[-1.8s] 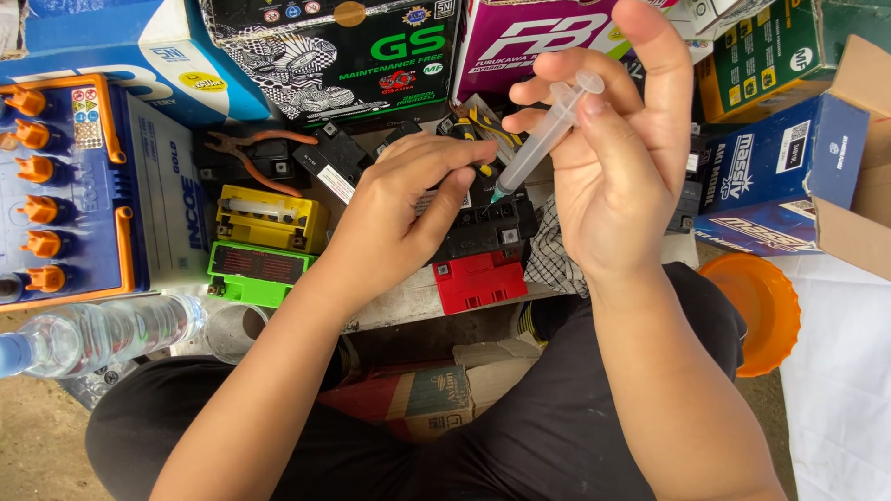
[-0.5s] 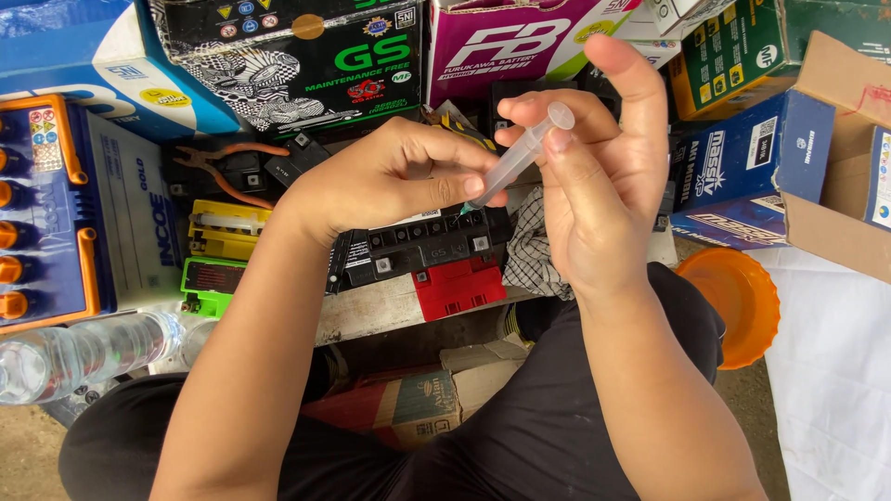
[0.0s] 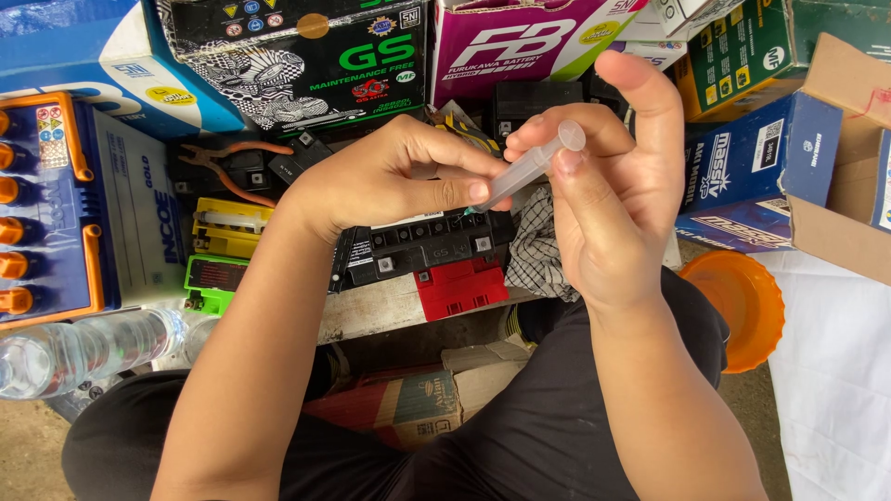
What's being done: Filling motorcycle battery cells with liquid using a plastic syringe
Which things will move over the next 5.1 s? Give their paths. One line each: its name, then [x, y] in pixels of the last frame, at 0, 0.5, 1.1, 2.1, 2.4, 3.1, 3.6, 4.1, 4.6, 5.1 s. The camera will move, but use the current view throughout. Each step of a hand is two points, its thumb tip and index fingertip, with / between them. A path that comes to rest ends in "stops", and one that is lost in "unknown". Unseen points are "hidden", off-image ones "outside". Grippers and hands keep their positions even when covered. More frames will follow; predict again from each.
clear plastic syringe with green needle hub: [525, 170] [524, 166] [525, 161] [525, 167] [522, 181] [509, 187] [512, 179] [521, 170] [524, 164] [528, 161]
left hand: [482, 196]/[509, 182] [481, 192]/[510, 179] [482, 193]/[510, 182] [481, 196]/[508, 180] [475, 205]/[508, 185] [468, 212]/[498, 196] [467, 206]/[495, 194] stops
right hand: [559, 156]/[613, 58] [560, 149]/[623, 46] [560, 141]/[624, 27] [562, 150]/[554, 110] [556, 175]/[539, 137] [535, 182]/[520, 156] [539, 165]/[528, 143] [554, 149]/[544, 119] [566, 135]/[554, 105] [577, 128]/[569, 91]

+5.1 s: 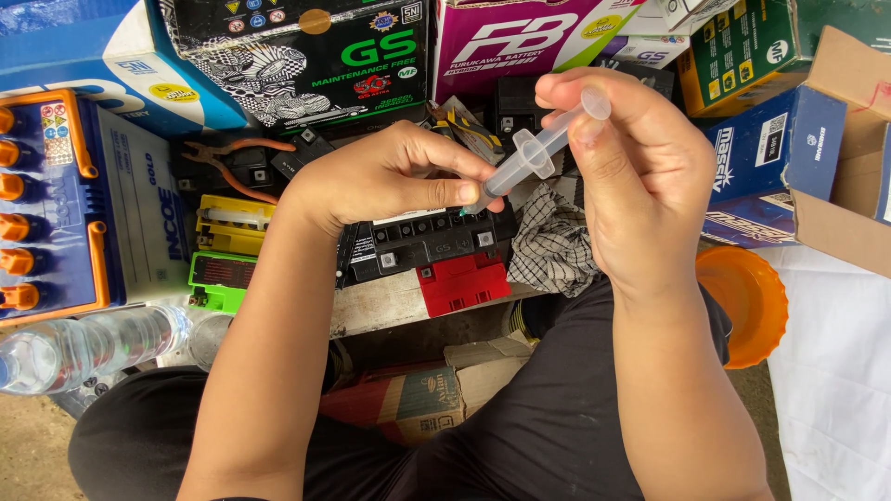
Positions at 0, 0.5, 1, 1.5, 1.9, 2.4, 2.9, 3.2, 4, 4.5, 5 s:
clear plastic syringe with green needle hub: [529, 157] [531, 151] [535, 146] [537, 138] [542, 144] [545, 143] [553, 137] [562, 135] [569, 137] [653, 171] [443, 319]
left hand: [472, 198]/[499, 184] [475, 198]/[498, 188] [474, 195]/[499, 188] [475, 196]/[500, 182] [472, 198]/[499, 185] [475, 198]/[501, 187] [478, 198]/[505, 187] [479, 198]/[506, 185] [469, 203]/[499, 187] [390, 184]/[394, 174] [385, 384]/[441, 353]
right hand: [578, 124]/[569, 86] [581, 115]/[573, 73] [599, 104]/[591, 55] [612, 85]/[600, 34] [622, 94]/[604, 40] [623, 96]/[617, 57] [652, 79]/[635, 33] [673, 72]/[652, 25] [537, 153]/[517, 102] [749, 171]/[692, 68] [598, 326]/[437, 389]

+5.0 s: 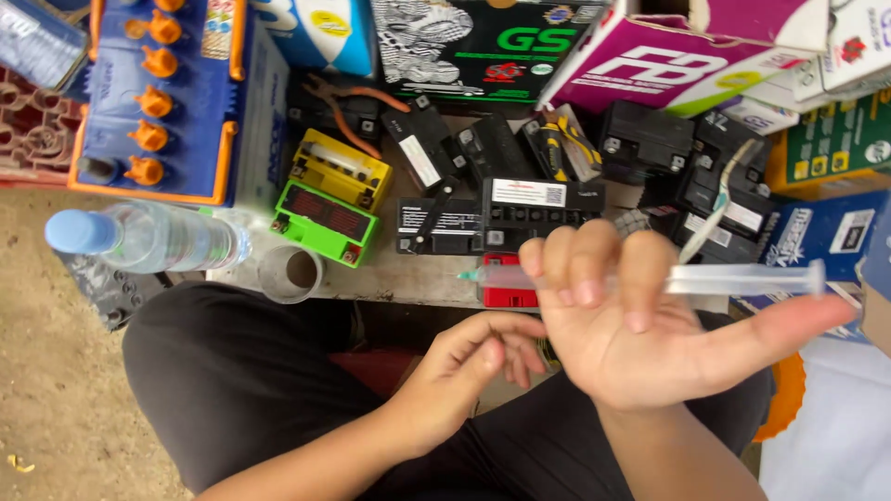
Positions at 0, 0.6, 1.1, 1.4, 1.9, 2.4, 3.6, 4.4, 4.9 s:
clear plastic syringe with green needle hub: [647, 280] [422, 327] [397, 324] [389, 316] [388, 320] [374, 317] [372, 305] [451, 297] [661, 277]
left hand: [499, 344]/[540, 332] [356, 306]/[392, 312] [339, 305]/[366, 305] [330, 305]/[365, 306] [329, 301]/[365, 308] [325, 297]/[359, 304] [346, 302]/[375, 320] [440, 340]/[428, 309] [477, 326]/[473, 308]
right hand: [830, 311]/[635, 339] [516, 370]/[379, 340] [455, 346]/[393, 288] [461, 337]/[375, 297] [460, 352]/[372, 301] [433, 355]/[372, 301] [404, 331]/[405, 312] [440, 342]/[434, 316] [625, 278]/[669, 238]

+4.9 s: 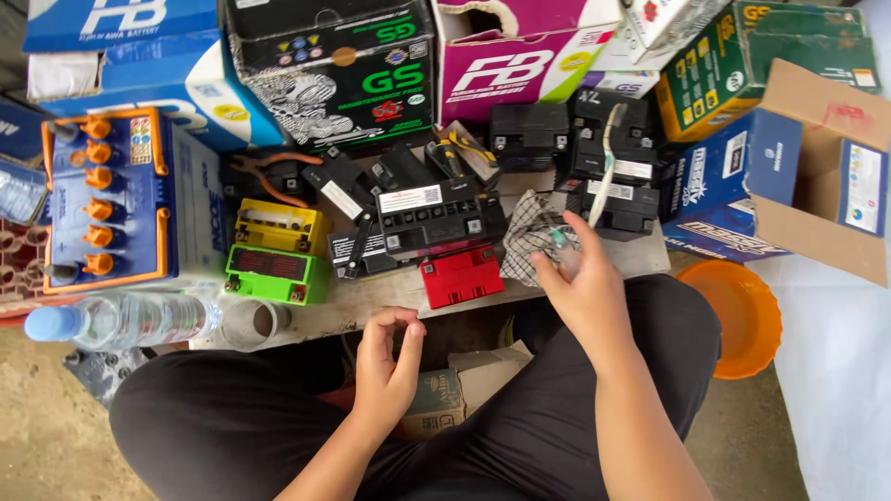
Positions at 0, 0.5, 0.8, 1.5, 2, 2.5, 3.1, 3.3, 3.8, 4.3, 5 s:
clear plastic syringe with green needle hub: [567, 255] [621, 266] [630, 349] [538, 363] [485, 371] [484, 374] [488, 370] [508, 371] [495, 355] [487, 365] [491, 365]
black-and-white checkered cloth: [533, 239] [568, 245] [561, 290] [491, 313] [490, 314] [484, 316] [461, 315] [453, 314] [466, 321] [461, 321] [454, 316]
left hand: [419, 331]/[414, 315] [457, 355]/[455, 342] [482, 359]/[470, 310] [462, 339]/[456, 320] [465, 351]/[474, 317] [453, 354]/[460, 310] [429, 338]/[440, 312] [423, 324]/[413, 274] [417, 326]/[458, 285] [442, 331]/[455, 307] [427, 319]/[435, 287]
right hand: [536, 262]/[566, 221] [591, 249]/[600, 246] [573, 321]/[566, 309] [507, 356]/[489, 342] [483, 378]/[477, 352] [470, 385]/[485, 365] [475, 387]/[489, 365] [490, 381]/[505, 352] [482, 368]/[487, 339] [472, 376]/[478, 355] [481, 379]/[485, 349]

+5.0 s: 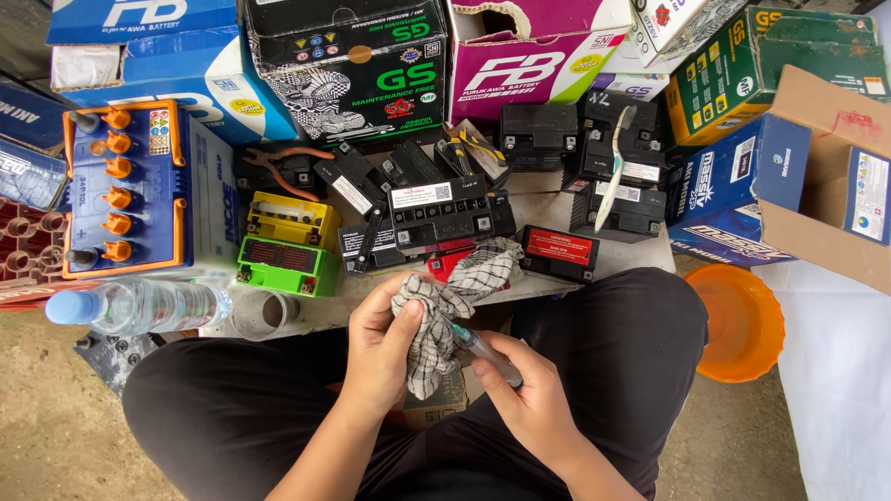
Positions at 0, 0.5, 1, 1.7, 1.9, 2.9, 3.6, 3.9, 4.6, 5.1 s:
clear plastic syringe with green needle hub: [486, 355] [539, 349] [614, 283] [605, 275] [603, 277] [620, 259] [535, 101] [517, 96] [491, 105] [478, 117]
black-and-white checkered cloth: [448, 306] [470, 304] [511, 255] [506, 252] [518, 246] [512, 263] stops
left hand: [421, 309]/[429, 277] [454, 310]/[454, 276] [563, 256]/[577, 242] [553, 262]/[577, 231] [554, 252]/[568, 229] [497, 331]/[493, 311] [425, 243]/[403, 180] stops
right hand: [475, 370]/[480, 340] [524, 361]/[526, 331] [616, 297]/[615, 265] [598, 286]/[615, 277] [596, 291]/[613, 283] [631, 279]/[655, 258] [573, 57]/[542, 10] [558, 50]/[522, 44] [523, 66]/[494, 62] [499, 88]/[474, 87]

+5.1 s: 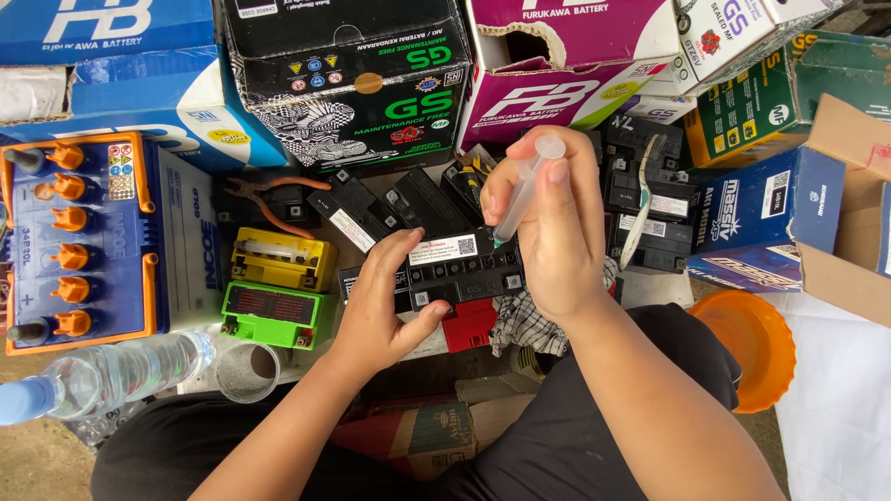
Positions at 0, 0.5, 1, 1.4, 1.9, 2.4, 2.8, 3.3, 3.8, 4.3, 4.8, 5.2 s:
clear plastic syringe with green needle hub: [523, 192] [505, 214] [506, 211] [508, 214] [507, 215] [507, 210] [507, 222] [481, 226] [490, 229] [479, 238] [472, 229] [467, 216]
left hand: [447, 303]/[417, 234] [446, 303]/[416, 234] [447, 303]/[417, 234] [446, 304]/[417, 235] [446, 302]/[418, 233] [445, 301]/[417, 235] [445, 301]/[417, 233] [445, 300]/[417, 234] [445, 300]/[417, 234] [432, 281]/[431, 235] [461, 262]/[478, 237] [469, 259]/[484, 236]
right hand: [556, 165]/[516, 152] [507, 204]/[496, 184] [514, 195]/[495, 177] [518, 201]/[496, 182] [516, 206]/[495, 186] [519, 192]/[495, 175] [514, 211]/[498, 198] [485, 238]/[468, 223] [488, 235]/[475, 229] [481, 251]/[463, 237] [471, 241]/[456, 233] [470, 228]/[451, 214]

